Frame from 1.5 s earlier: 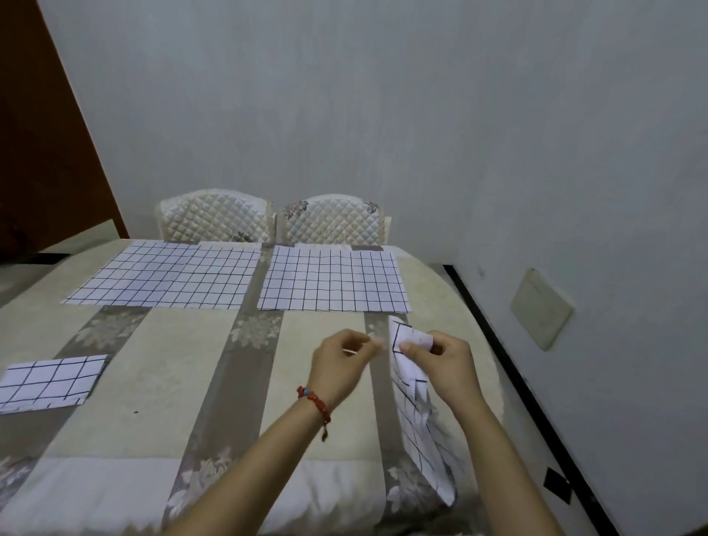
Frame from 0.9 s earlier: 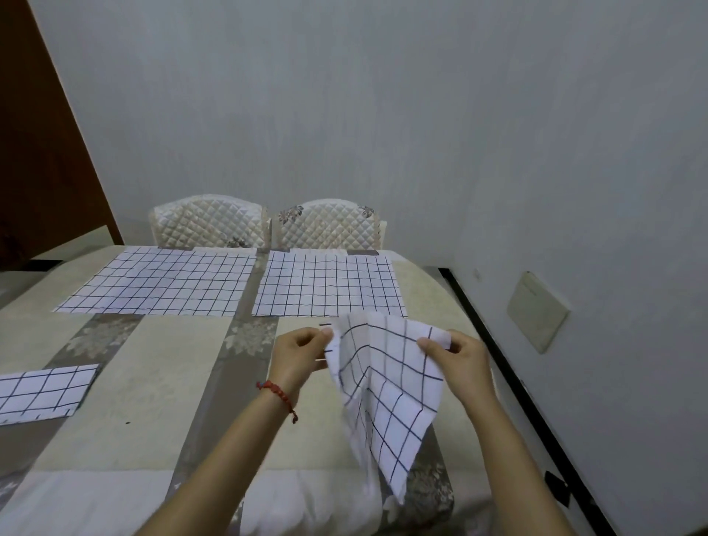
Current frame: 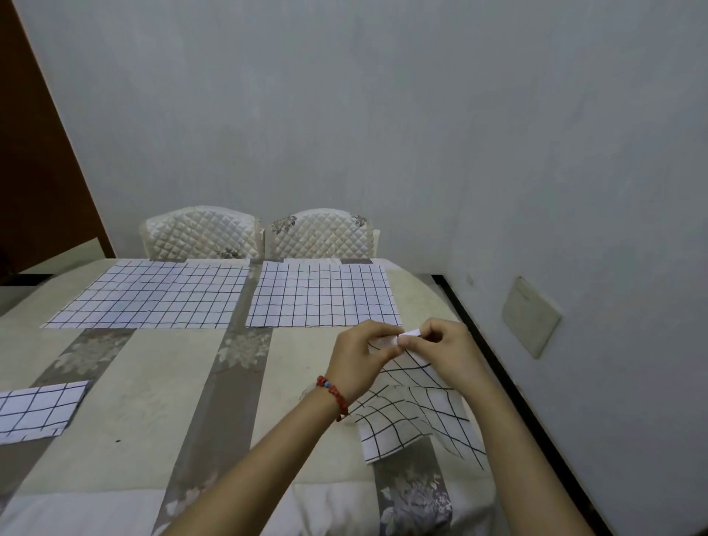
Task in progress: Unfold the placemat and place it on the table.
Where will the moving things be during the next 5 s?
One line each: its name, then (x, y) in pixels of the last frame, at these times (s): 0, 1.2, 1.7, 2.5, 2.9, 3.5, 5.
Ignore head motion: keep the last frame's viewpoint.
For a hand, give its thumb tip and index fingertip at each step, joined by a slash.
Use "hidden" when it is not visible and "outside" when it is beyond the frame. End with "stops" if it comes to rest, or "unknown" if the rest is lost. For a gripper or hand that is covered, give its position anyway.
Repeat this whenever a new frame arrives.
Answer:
white grid-pattern placemat: (412, 403) (407, 409) (397, 401) (386, 385) (336, 367) (332, 366) (336, 440)
left hand: (403, 340)/(401, 324) (389, 342)/(392, 344) (360, 318)/(369, 321) (346, 309)/(352, 320) (248, 279)/(255, 287) (215, 282)/(220, 293) (243, 358)/(240, 365)
right hand: (396, 336)/(412, 347) (398, 344)/(403, 351) (414, 328)/(428, 351) (432, 329)/(440, 340) (481, 332)/(472, 324) (488, 300)/(490, 311) (410, 348)/(410, 352)

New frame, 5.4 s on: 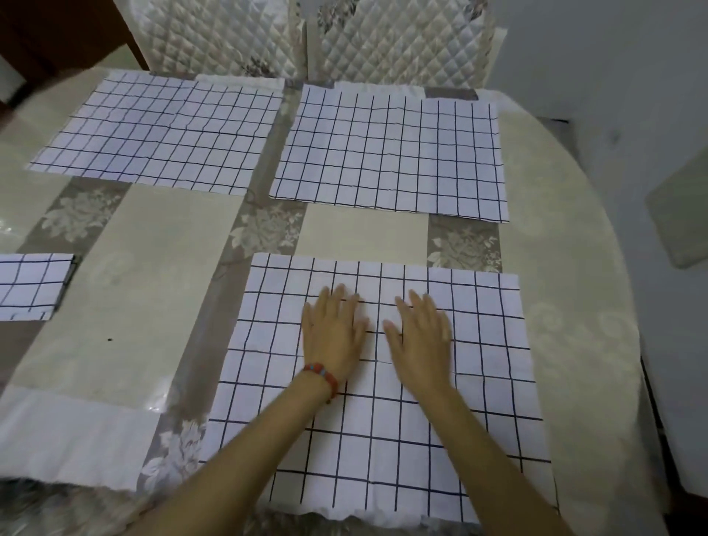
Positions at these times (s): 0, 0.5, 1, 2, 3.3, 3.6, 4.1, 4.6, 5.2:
white grid-pattern placemat: (31, 286) (31, 286) (31, 286) (31, 286) (31, 286) (28, 286) outside outside outside
left hand: (365, 312)/(355, 291) (367, 325)/(355, 287) (365, 326)/(353, 287) (315, 370)/(296, 325) outside/(7, 249) (24, 261)/(42, 251) outside outside outside
right hand: (386, 316)/(397, 297) (378, 316)/(394, 290) (451, 314)/(474, 294) (444, 364)/(460, 340) (109, 393)/(140, 375) (107, 387)/(137, 367) (18, 349)/(75, 314) outside outside/(29, 372)

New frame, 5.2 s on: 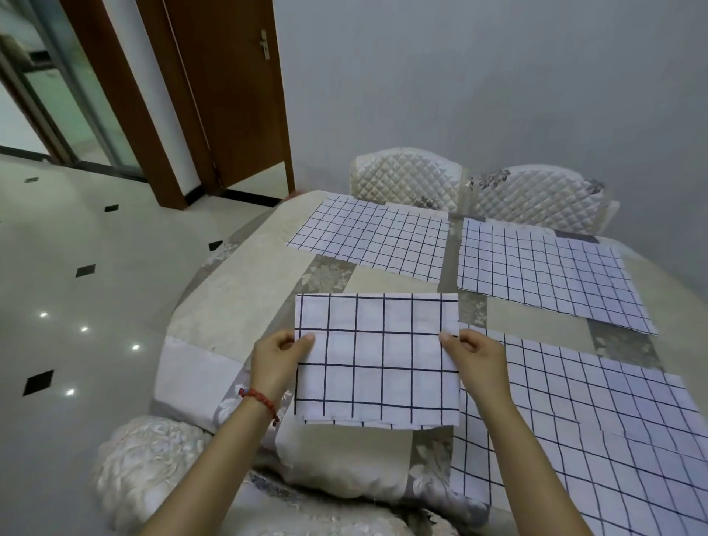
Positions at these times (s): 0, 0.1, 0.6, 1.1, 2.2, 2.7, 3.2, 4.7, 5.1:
white grid-pattern placemat: (377, 360) (373, 360) (308, 355) (275, 331) (286, 349) (281, 312) (280, 337) (278, 355) (291, 333)
left hand: (311, 333)/(312, 341) (312, 335)/(299, 321) (300, 316)/(297, 317) (270, 276)/(266, 267) (313, 297)/(309, 302) (279, 237)/(278, 234) (318, 276)/(319, 282) (308, 291)/(314, 295) (284, 275)/(287, 282)
right hand: (438, 328)/(452, 356) (428, 328)/(439, 351) (302, 326)/(317, 336) (295, 304)/(312, 324) (307, 298)/(304, 305) (362, 316)/(362, 334) (316, 281)/(324, 298) (312, 290)/(310, 298) (346, 290)/(347, 298)

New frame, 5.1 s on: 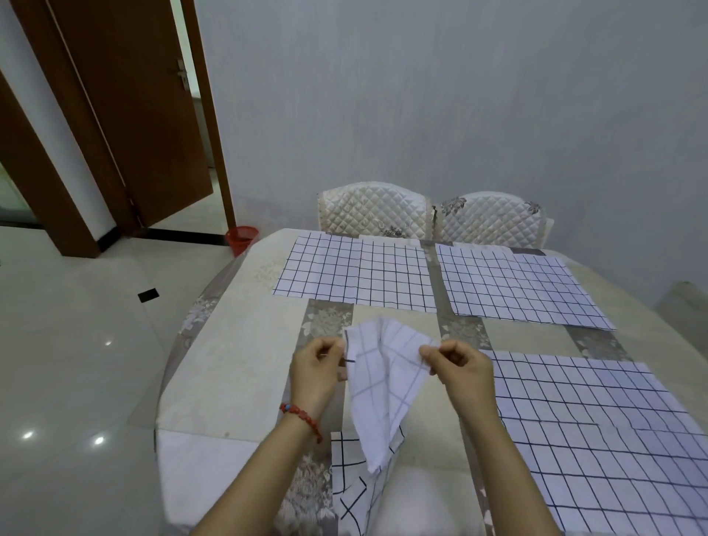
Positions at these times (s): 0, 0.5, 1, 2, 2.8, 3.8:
white grid-pattern placemat: (376, 409) (384, 393) (375, 367) (356, 387) (351, 391) (349, 394)
left hand: (339, 341)/(346, 348) (325, 344)/(310, 348) (286, 301)/(287, 298) (231, 395)/(235, 389) (239, 413)/(236, 402) (338, 404)/(324, 379)
right hand: (420, 349)/(429, 359) (448, 315)/(452, 323) (474, 285)/(477, 290) (493, 431)/(483, 412) (470, 425)/(471, 425) (428, 337)/(439, 333)

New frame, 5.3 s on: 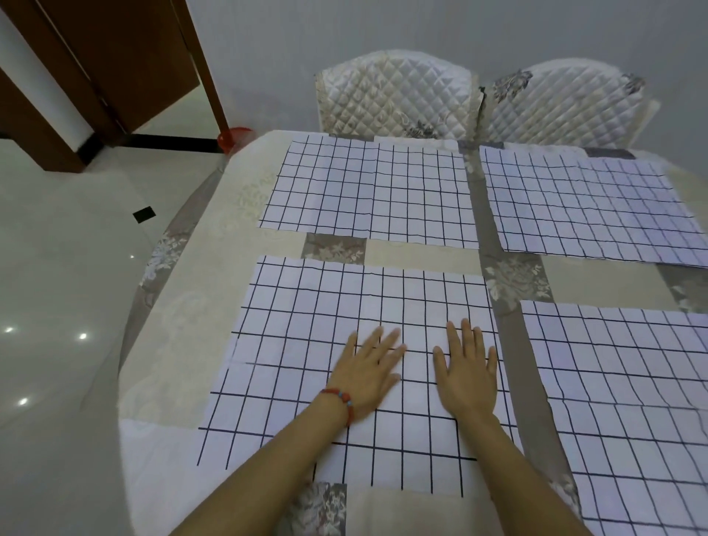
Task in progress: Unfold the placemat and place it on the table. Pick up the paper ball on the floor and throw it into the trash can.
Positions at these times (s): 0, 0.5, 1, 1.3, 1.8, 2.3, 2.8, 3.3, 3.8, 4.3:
left hand: (397, 366)/(402, 337) (397, 325)/(396, 294) (365, 386)/(353, 351) (300, 397)/(282, 352) (344, 424)/(344, 392) outside unknown
right hand: (440, 349)/(453, 320) (440, 348)/(454, 319) (440, 349)/(453, 321) (439, 347)/(454, 321) (505, 434)/(503, 413) outside unknown

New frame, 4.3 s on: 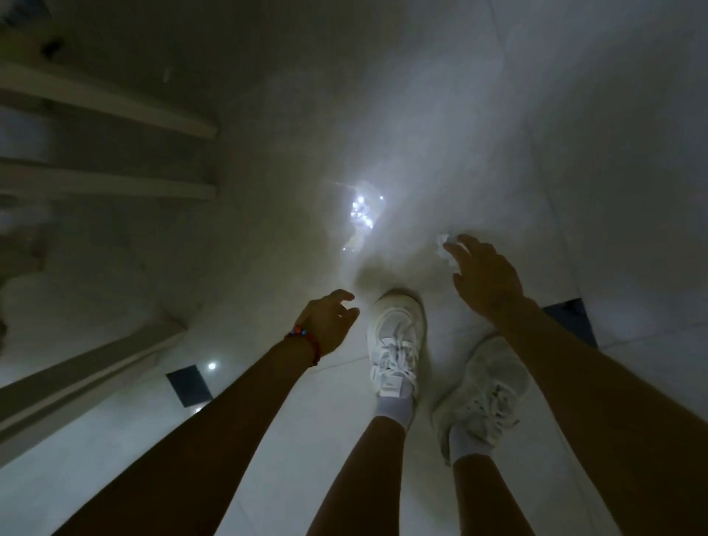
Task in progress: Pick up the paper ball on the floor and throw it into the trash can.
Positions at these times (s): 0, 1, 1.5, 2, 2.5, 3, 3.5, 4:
crumpled white paper scrap: (447, 248) (553, 269) hidden hidden hidden hidden hidden hidden
left hand: (355, 309)/(349, 298) (407, 272)/(398, 257) unknown
right hand: (457, 271)/(448, 239) (603, 270)/(585, 256) unknown

